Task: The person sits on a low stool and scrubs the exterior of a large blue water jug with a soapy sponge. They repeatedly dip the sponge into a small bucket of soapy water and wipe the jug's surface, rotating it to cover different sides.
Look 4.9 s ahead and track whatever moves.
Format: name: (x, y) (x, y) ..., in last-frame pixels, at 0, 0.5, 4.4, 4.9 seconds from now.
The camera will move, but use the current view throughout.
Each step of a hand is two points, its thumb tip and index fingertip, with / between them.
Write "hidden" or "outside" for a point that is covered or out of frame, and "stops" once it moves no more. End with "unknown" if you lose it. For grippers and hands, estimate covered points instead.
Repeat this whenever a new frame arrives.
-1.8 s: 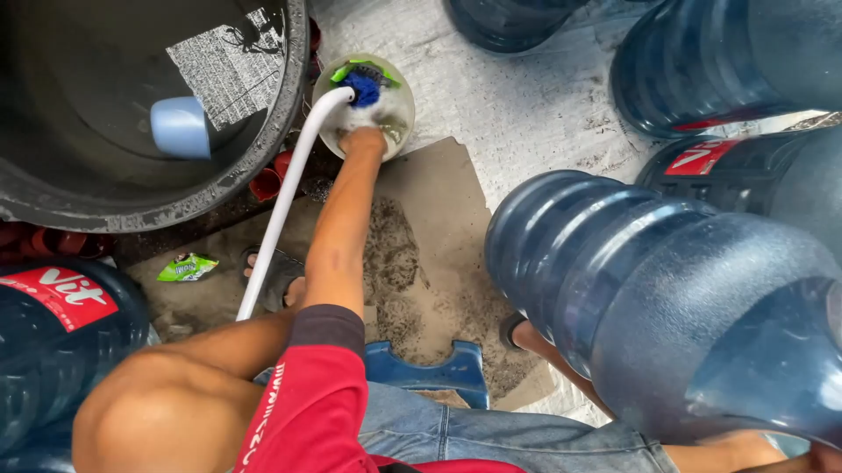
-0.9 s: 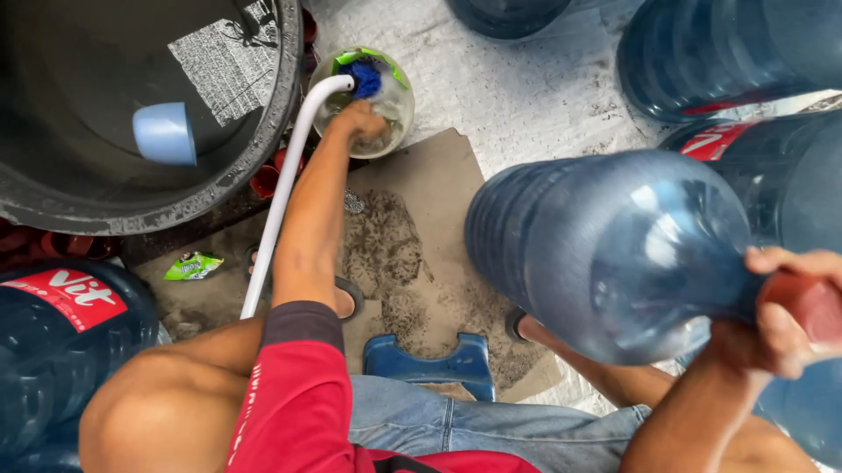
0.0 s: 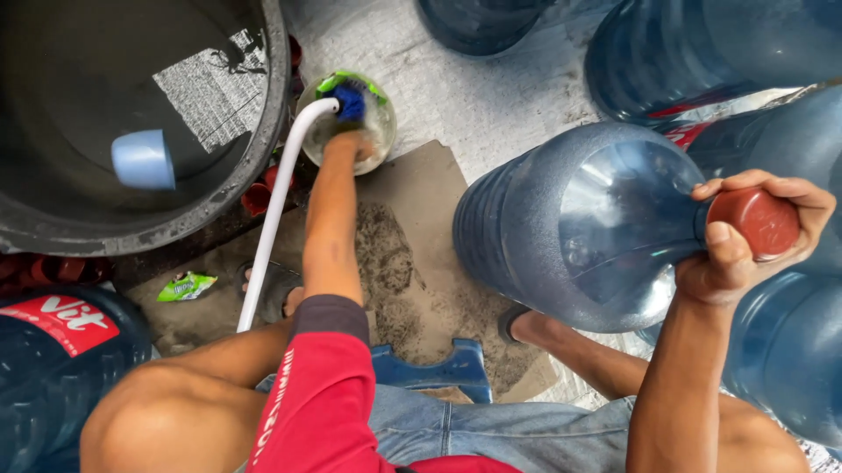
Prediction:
large blue water jug with red cap: (592, 226) (614, 227) hidden hidden
light blue plastic dipper: (142, 159) (142, 159) (388, 258) (409, 305)
left hand: (361, 157)/(372, 140) (399, 122)/(364, 126) (353, 213)/(369, 184) (367, 222)/(401, 230)
right hand: (715, 224)/(772, 193) (753, 219)/(800, 182) unknown

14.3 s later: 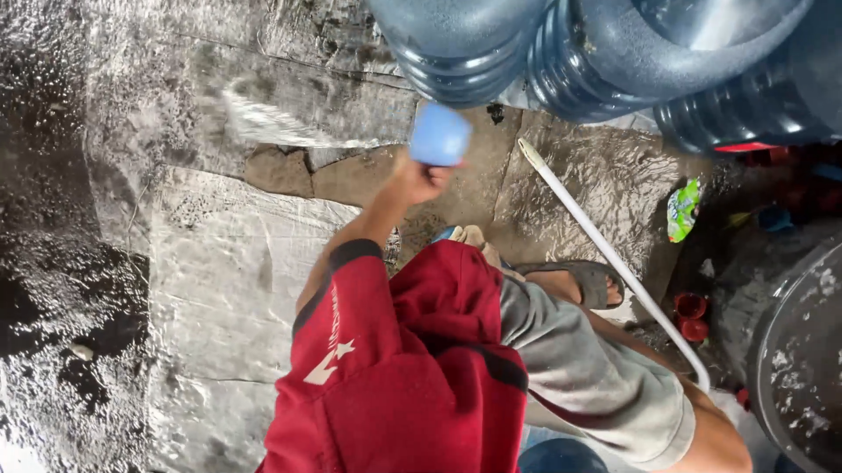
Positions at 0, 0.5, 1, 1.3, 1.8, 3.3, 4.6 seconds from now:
light blue plastic dipper: (439, 135) outside outside stops
soapy sponge: hidden hidden hidden hidden hidden (655, 423) (628, 389)
green dish soap packet: hidden hidden (680, 425) (680, 425) (666, 409) (686, 433) (676, 396)
left hand: (437, 145)/(461, 149) outside (743, 420)/(727, 403) (625, 382)/(632, 370) (616, 387)/(640, 380) (645, 412)/(673, 417) (637, 399)/(632, 396)

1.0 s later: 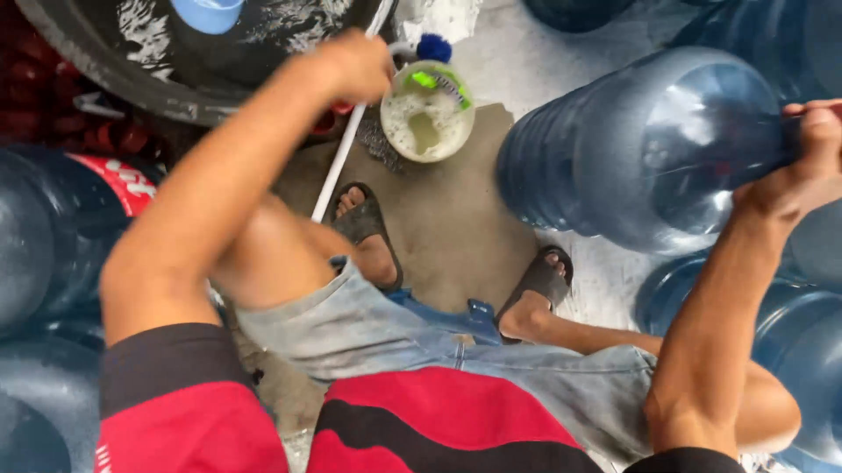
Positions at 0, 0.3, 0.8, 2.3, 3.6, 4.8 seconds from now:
large blue water jug with red cap: (645, 151) (681, 125) (708, 134) (689, 176) (680, 144) (680, 143)
soapy sponge: hidden hidden hidden (450, 105) (437, 127) (439, 105)
green dish soap packet: (441, 85) (441, 85) (433, 92) (444, 72) (416, 82) (452, 78)
left hand: (382, 77)/(377, 89) (434, 128)/(421, 116) (445, 128)/(426, 103) (442, 126)/(435, 87) (442, 113)/(442, 118) (453, 87)/(464, 105)
right hand: (813, 114)/(805, 109) (782, 108)/(830, 92) (787, 127)/outside outside (828, 164)/outside (804, 148)/(841, 121)

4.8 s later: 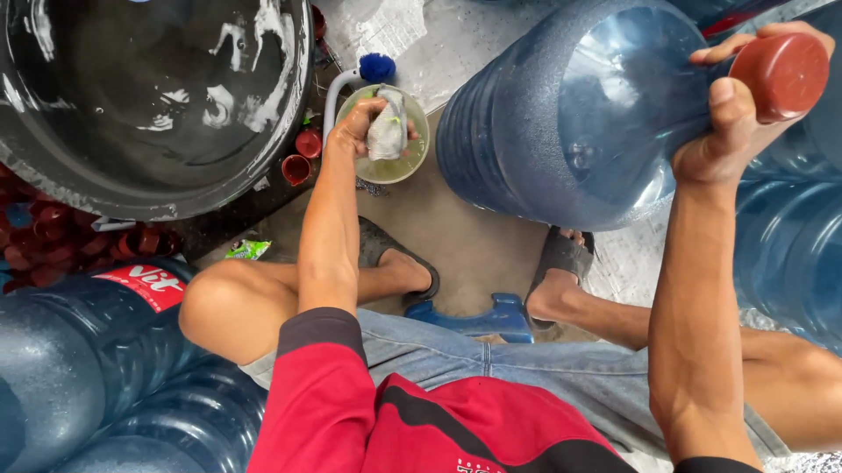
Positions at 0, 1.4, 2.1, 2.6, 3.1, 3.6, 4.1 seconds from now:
large blue water jug with red cap: (592, 116) (601, 116) (600, 116) (593, 123) (599, 120) (608, 128) (612, 125)
soapy sponge: (387, 131) (402, 136) (405, 131) (406, 128) (395, 132) stops
green dish soap packet: (389, 102) (363, 112) hidden hidden hidden hidden hidden
left hand: (395, 110)/(411, 123) (418, 142)/(401, 152) (417, 140)/(411, 148) (398, 152)/(390, 131) (397, 117)/(387, 119) (398, 111)/(388, 138) (392, 145)/(390, 124)
right hand: (718, 86)/(758, 41) (732, 80)/(776, 35) (771, 84)/(764, 53) (773, 82)/(751, 72) (786, 76)/(752, 72) (816, 81)/(797, 55) (840, 108)/(788, 61)

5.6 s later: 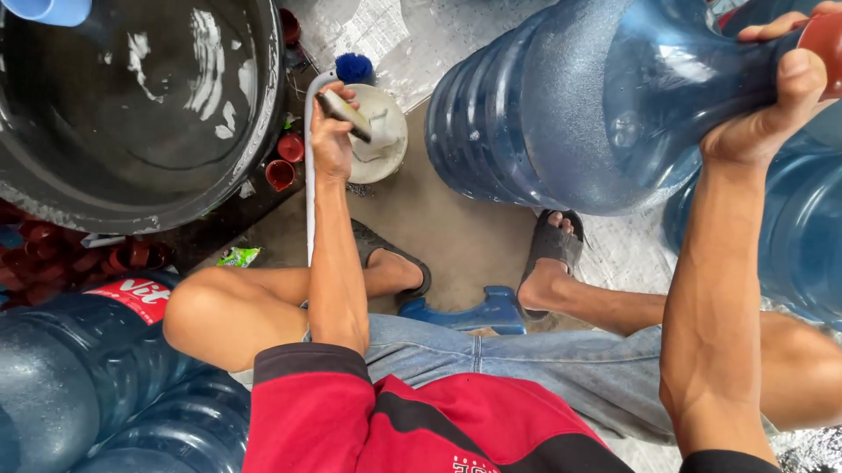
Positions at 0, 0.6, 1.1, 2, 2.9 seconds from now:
large blue water jug with red cap: (592, 105) (592, 107) (581, 114) (602, 138) (541, 144)
soapy sponge: (345, 114) (370, 137) (385, 140) hidden (442, 72)
left hand: (346, 126)/(342, 89) (361, 116)/(370, 117) (396, 132)/(402, 96) (611, 154)/(658, 98) (457, 81)/(445, 22)
right hand: (795, 62)/(811, 16) (799, 59)/(781, 63) (740, 57)/(734, 53) (766, 143)/(780, 118) (578, 58)/(642, 9)

